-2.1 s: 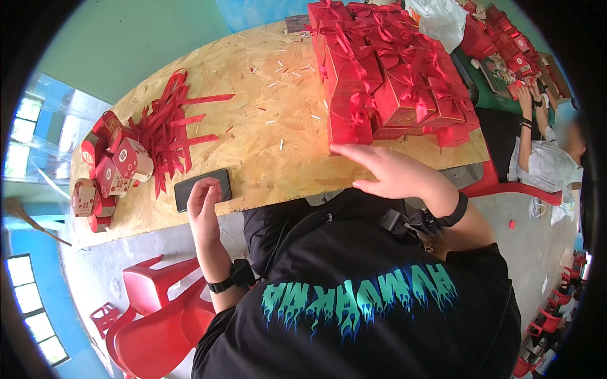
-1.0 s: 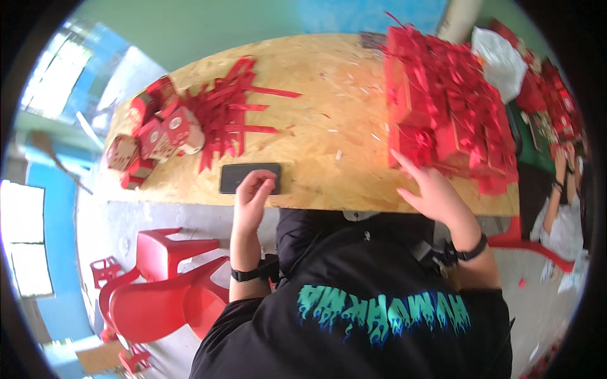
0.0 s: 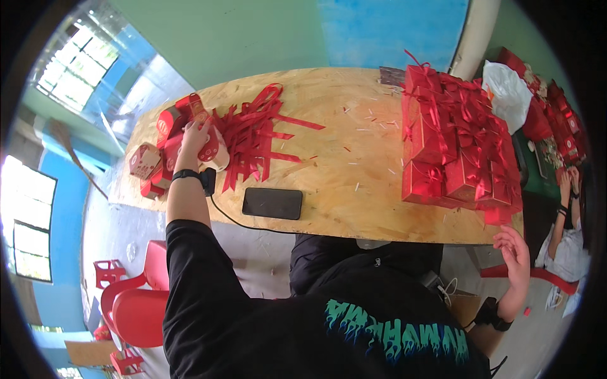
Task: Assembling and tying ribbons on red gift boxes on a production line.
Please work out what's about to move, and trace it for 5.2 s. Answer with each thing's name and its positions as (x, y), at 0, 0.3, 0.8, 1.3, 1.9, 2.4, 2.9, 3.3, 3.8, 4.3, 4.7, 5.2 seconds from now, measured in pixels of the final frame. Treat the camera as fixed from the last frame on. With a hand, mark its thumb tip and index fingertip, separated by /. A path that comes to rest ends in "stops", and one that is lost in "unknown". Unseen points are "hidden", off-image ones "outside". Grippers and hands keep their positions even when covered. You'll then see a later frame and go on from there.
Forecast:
red gift box with gold emblem: (198, 113) (198, 115) (198, 114) (293, 130) (378, 187) (386, 184) stops
handful of wrapped candies: hidden hidden hidden hidden hidden hidden hidden hidden hidden (378, 303) (377, 309) (398, 312)
left hand: (209, 131)/(205, 123) (214, 124)/(207, 126) (193, 115)/(181, 106) (273, 116)/(270, 102) (341, 152)/(339, 138) (324, 115)/(321, 105) (332, 169)/(337, 154) (336, 188)/(337, 182) (323, 198)/(326, 192) (314, 199)/(314, 194) (308, 209)/(311, 204) (306, 219)/(315, 211)

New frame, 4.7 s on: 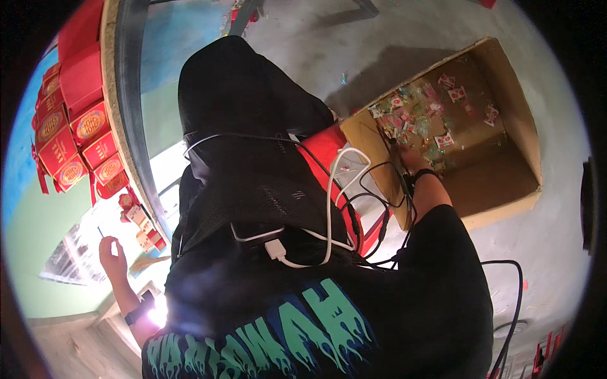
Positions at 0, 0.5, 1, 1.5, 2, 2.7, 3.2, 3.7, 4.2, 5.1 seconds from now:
red gift box with gold emblem: (113, 185) (113, 185) (108, 186) (105, 187) (118, 191) (136, 179) (135, 175) (139, 177) (137, 177) (134, 174)
handful of wrapped candies: (404, 149) (426, 138) (501, 156) (481, 144) (83, 197) (104, 212) (109, 199) hidden hidden (117, 198)
left hand: (115, 241)/(113, 239) (129, 233)/(124, 229) (140, 206)/(136, 205) (122, 186)/(109, 186) (129, 204)/(116, 203) (130, 206)/(120, 206) (131, 206)/(121, 206) stops
right hand: (395, 155)/(394, 150) (436, 141)/(433, 139) (506, 143)/(506, 139) (500, 133)/(491, 132) (65, 208)/(77, 172) (99, 209)/(101, 206) (115, 206)/(117, 199) (124, 189)/(131, 183) (124, 191)/(130, 187) (112, 192)/(114, 183)

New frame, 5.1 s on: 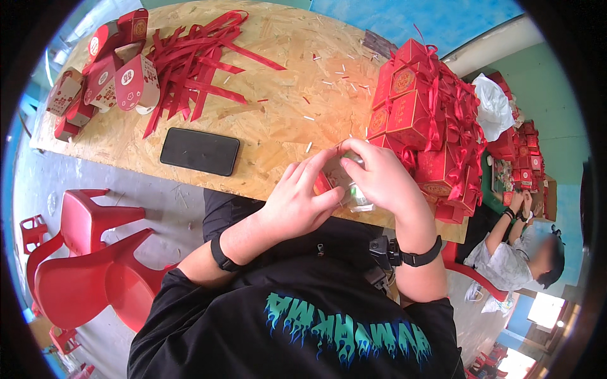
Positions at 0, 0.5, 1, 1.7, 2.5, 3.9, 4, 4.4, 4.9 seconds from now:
handful of wrapped candies: (357, 193) (345, 178) (340, 174) (338, 177) hidden hidden hidden hidden hidden
red satin ribbon: (216, 91) (216, 91) (216, 91) (216, 91) (216, 91) (215, 90) (213, 91) (223, 81) (284, 174)
left hand: (330, 205)/(338, 190) (332, 210)/(339, 191) (330, 210)/(338, 192) (324, 202)/(334, 179) (324, 182)/(332, 173) (248, 117)/(228, 96) (246, 116)/(224, 96) (271, 148)/(272, 113) (322, 263)/(354, 221)
right hand: (347, 162)/(344, 153) (360, 168)/(351, 158) (364, 169)/(362, 162) (369, 198)/(374, 192) (358, 197)/(365, 173) (357, 194)/(357, 184) (357, 194)/(357, 183) (357, 194)/(358, 183) (356, 206)/(357, 182)

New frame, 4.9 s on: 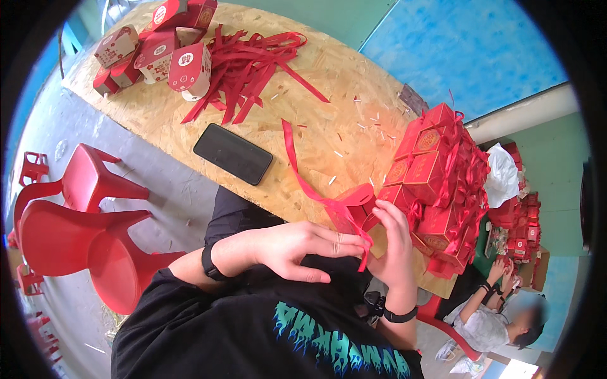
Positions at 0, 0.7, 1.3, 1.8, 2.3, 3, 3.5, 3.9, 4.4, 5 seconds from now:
red satin ribbon: (318, 197) (332, 257) (334, 253) (349, 254) (417, 311) (372, 292) (351, 279) (358, 275) (377, 277) (374, 275)
left hand: (325, 284)/(362, 253) (237, 171)/(240, 142) (189, 146)/(172, 125) (205, 141)/(194, 117) (318, 201)/(325, 198) (349, 330)/(383, 290) (327, 269)/(337, 260) (326, 272)/(334, 267) (349, 261)/(355, 258) (355, 252)/(361, 248)
right hand: (364, 241)/(371, 221) (358, 264)/(363, 259) (361, 265)/(366, 261) (370, 275)/(377, 269) (430, 321)/(431, 325) (356, 299)/(352, 299) (352, 292)/(350, 290) (358, 286)/(354, 284) (357, 285)/(349, 262) (355, 278)/(352, 258)

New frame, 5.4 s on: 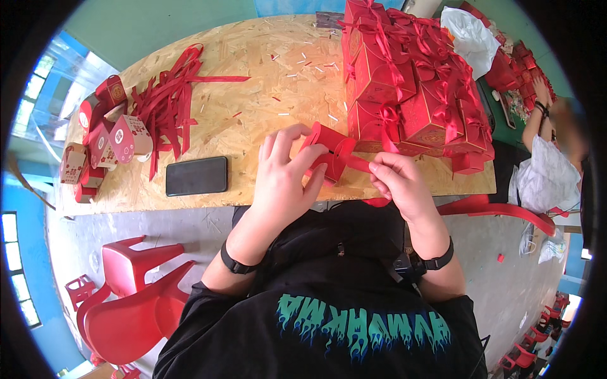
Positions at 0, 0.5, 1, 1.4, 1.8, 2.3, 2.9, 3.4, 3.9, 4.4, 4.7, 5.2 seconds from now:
red gift box with gold emblem: (327, 152) (329, 152) (328, 151) (328, 154) (328, 154) (327, 154) (327, 154) (323, 155) (327, 153) (329, 159) (334, 166) (332, 169)
red satin ribbon: (360, 165) (353, 180) (360, 159) (359, 158) (359, 156) (355, 159) (351, 158) (345, 156) (349, 169) (351, 166) (331, 165) (323, 159)
left hand: (316, 168)/(321, 150) (324, 165)/(330, 144) (324, 168)/(329, 146) (325, 171)/(328, 148) (324, 168)/(326, 148) (325, 168)/(328, 148) (318, 155)/(319, 148) (263, 117)/(269, 115) (321, 194)/(327, 190) (313, 165)/(307, 139) (310, 174)/(306, 156) (311, 177)/(306, 161)
right hand: (369, 165)/(371, 178) (364, 162)/(360, 173) (369, 160)/(371, 163) (368, 158)/(371, 161) (369, 159)/(372, 161) (365, 160)/(368, 161) (353, 159)/(356, 158) (361, 163)/(366, 156) (346, 177)/(350, 156) (351, 170)/(352, 169) (338, 162)/(341, 155) (326, 158)/(331, 153)

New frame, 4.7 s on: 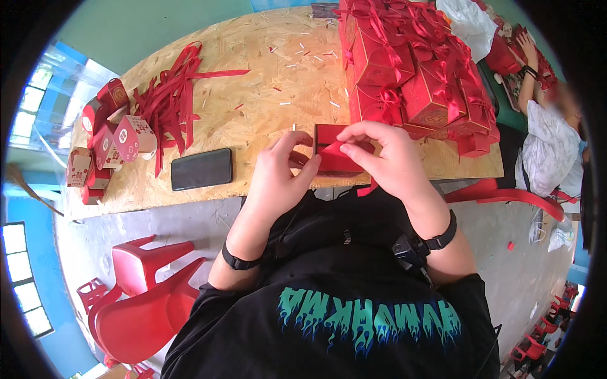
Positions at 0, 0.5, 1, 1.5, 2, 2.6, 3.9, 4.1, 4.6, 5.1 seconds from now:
red satin ribbon: (334, 150) (326, 143) (325, 144) (321, 148) (310, 148) (304, 146) (318, 147) (325, 147) (335, 150) (345, 153)
left hand: (314, 160)/(309, 143) (316, 163)/(309, 148) (314, 165)/(310, 148) (318, 166)/(312, 149) (294, 153)/(292, 153) (230, 154)/(233, 155) (296, 181)/(300, 171) (296, 170)/(298, 148) (303, 143)/(297, 132) (324, 142)/(318, 140)
right hand: (341, 145)/(344, 139) (329, 143)/(334, 137) (331, 145)/(335, 138) (326, 147)/(329, 141) (337, 138)/(339, 132) (368, 149)/(368, 137) (366, 180)/(369, 173) (375, 176)/(380, 168) (383, 166)/(385, 159) (394, 175)/(379, 163)

